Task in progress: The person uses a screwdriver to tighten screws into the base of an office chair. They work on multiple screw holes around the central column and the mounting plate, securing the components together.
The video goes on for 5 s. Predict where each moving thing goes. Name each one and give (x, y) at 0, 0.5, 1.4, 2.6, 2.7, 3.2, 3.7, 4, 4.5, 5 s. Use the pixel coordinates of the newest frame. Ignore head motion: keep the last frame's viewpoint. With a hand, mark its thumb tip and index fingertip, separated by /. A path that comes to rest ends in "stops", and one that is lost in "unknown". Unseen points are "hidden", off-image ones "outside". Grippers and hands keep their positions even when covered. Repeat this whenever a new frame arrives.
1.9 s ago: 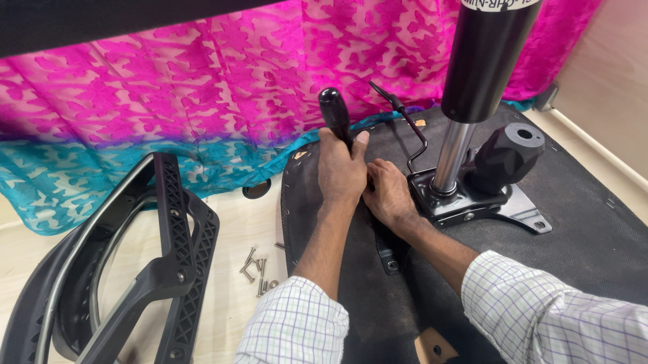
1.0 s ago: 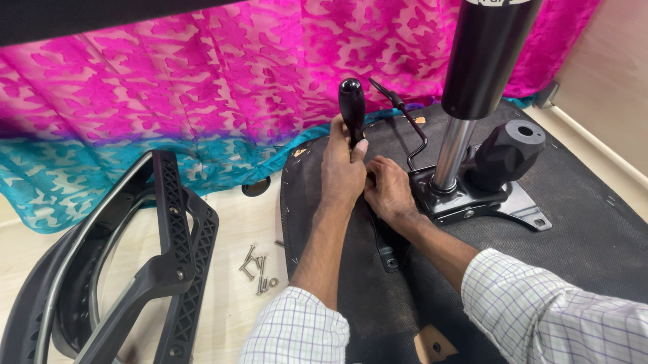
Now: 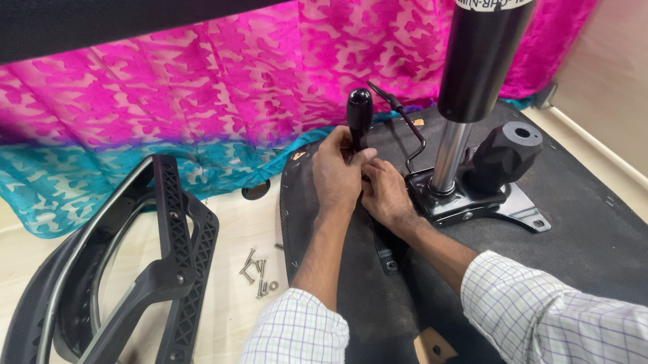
black-handled screwdriver: (359, 133) (331, 137) (275, 169) (179, 256) (178, 257) (213, 248) (353, 253) (526, 234) outside outside
silver screw: hidden hidden (351, 174) (253, 275) (253, 275) hidden hidden hidden hidden hidden
left hand: (373, 153)/(359, 143) (359, 144)/(328, 127) (303, 158)/(287, 158) (208, 262)/(195, 256) (207, 261)/(193, 256) (235, 261)/(223, 243) (375, 267)/(363, 241) (547, 273)/(497, 212) outside/(585, 134) (638, 133)/(561, 122)
right hand: (368, 186)/(363, 176) (360, 183)/(359, 173) (353, 165)/(353, 157) (265, 268)/(258, 270) (266, 269)/(257, 270) (236, 242)/(247, 226) (346, 255)/(369, 179) (568, 221)/(561, 166) outside outside

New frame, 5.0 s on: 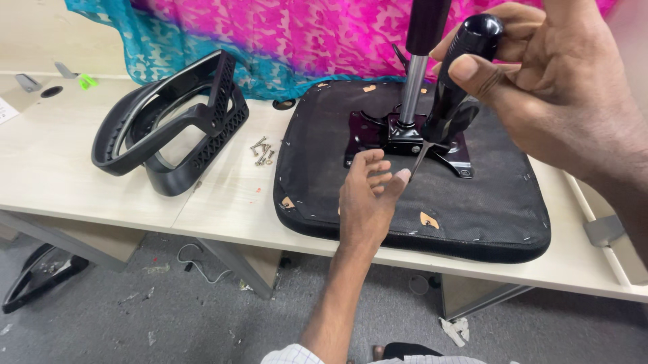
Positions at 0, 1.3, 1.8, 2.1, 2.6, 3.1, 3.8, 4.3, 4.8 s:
black-handled screwdriver: (446, 106) (444, 87) (399, 110) (392, 117) (392, 118) (392, 120) (396, 120) (396, 115) (393, 115)
left hand: (412, 169)/(383, 155) (394, 137)/(371, 127) (365, 122)/(368, 133) (371, 147)/(375, 159) (368, 159)/(373, 158) (358, 129)/(362, 131) (364, 60)/(355, 76) (378, 120)/(365, 151) (374, 143)/(380, 154)
right hand: (464, 68)/outside (440, 62)/(449, 27) (387, 93)/(388, 65) (380, 100)/(381, 75) (379, 102)/(380, 75) (378, 106)/(380, 78) (384, 102)/(383, 74) stops

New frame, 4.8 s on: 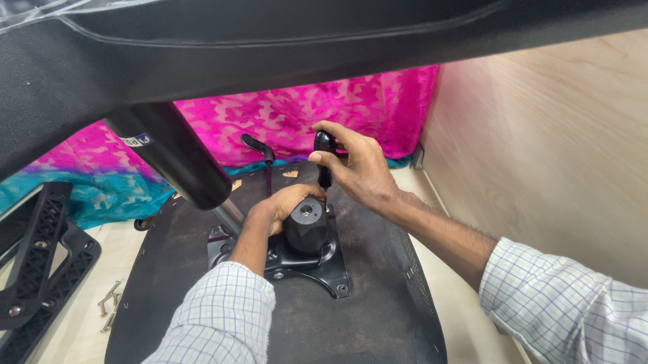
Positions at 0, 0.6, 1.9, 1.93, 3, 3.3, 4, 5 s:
left hand: (321, 193)/(329, 203) (315, 204)/(325, 202) (315, 199)/(324, 206) (314, 198)/(323, 206) (378, 250)/(334, 224) (370, 230)/(327, 210) (365, 231)/(330, 213) (364, 230)/(331, 213)
right hand: (311, 157)/(316, 128) (306, 161)/(311, 130) (296, 168)/(308, 131) (296, 167)/(307, 131) (300, 163)/(302, 131) (300, 163)/(303, 134) (295, 165)/(295, 138) (308, 148)/(307, 124)

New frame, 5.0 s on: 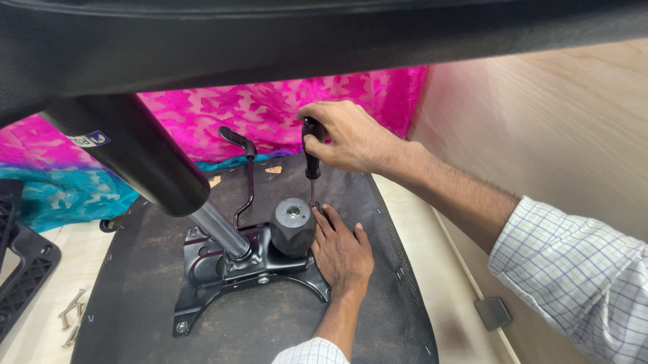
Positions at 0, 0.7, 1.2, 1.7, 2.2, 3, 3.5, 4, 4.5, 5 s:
left hand: (359, 225)/(324, 206) (360, 225)/(328, 207) (360, 224)/(327, 205) (359, 226)/(324, 206) (359, 225)/(324, 206) (355, 224)/(320, 204) (358, 222)/(313, 200) (353, 222)/(313, 209) stops
right hand: (302, 137)/(301, 111) (300, 141)/(299, 116) (301, 134)/(294, 116) (314, 143)/(310, 113) (319, 133)/(318, 115) (319, 139)/(302, 113) (304, 137)/(302, 110) (300, 133)/(292, 109) (305, 134)/(288, 112) (319, 124)/(291, 111)

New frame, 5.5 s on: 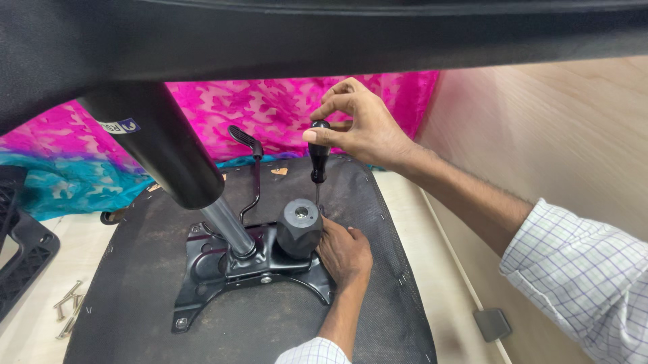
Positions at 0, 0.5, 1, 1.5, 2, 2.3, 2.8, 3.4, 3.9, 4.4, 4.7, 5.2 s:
right hand: (305, 139)/(314, 122) (314, 140)/(321, 128) (301, 145)/(308, 121) (314, 139)/(310, 123) (320, 140)/(315, 117) (314, 137)/(317, 118) (308, 138)/(308, 122) (307, 138)/(307, 121) (308, 132)/(304, 114) (313, 133)/(309, 116) (309, 136)/(314, 123) (313, 129)/(313, 109)

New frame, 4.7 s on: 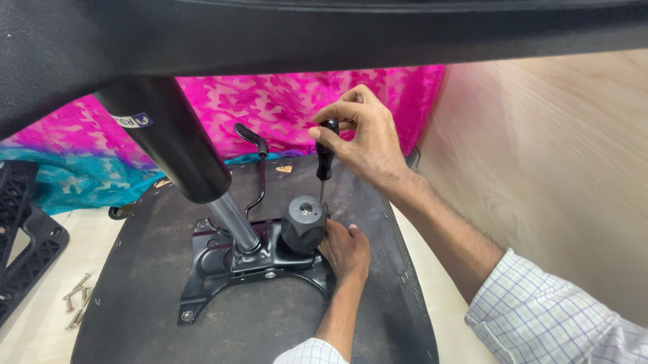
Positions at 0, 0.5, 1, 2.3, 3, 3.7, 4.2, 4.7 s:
right hand: (311, 135)/(316, 122) (315, 128)/(315, 108) (314, 126)/(318, 103) (321, 126)/(328, 108) (314, 130)/(319, 119) (317, 126)/(319, 113) (323, 121)/(323, 114) (322, 124)/(321, 106)

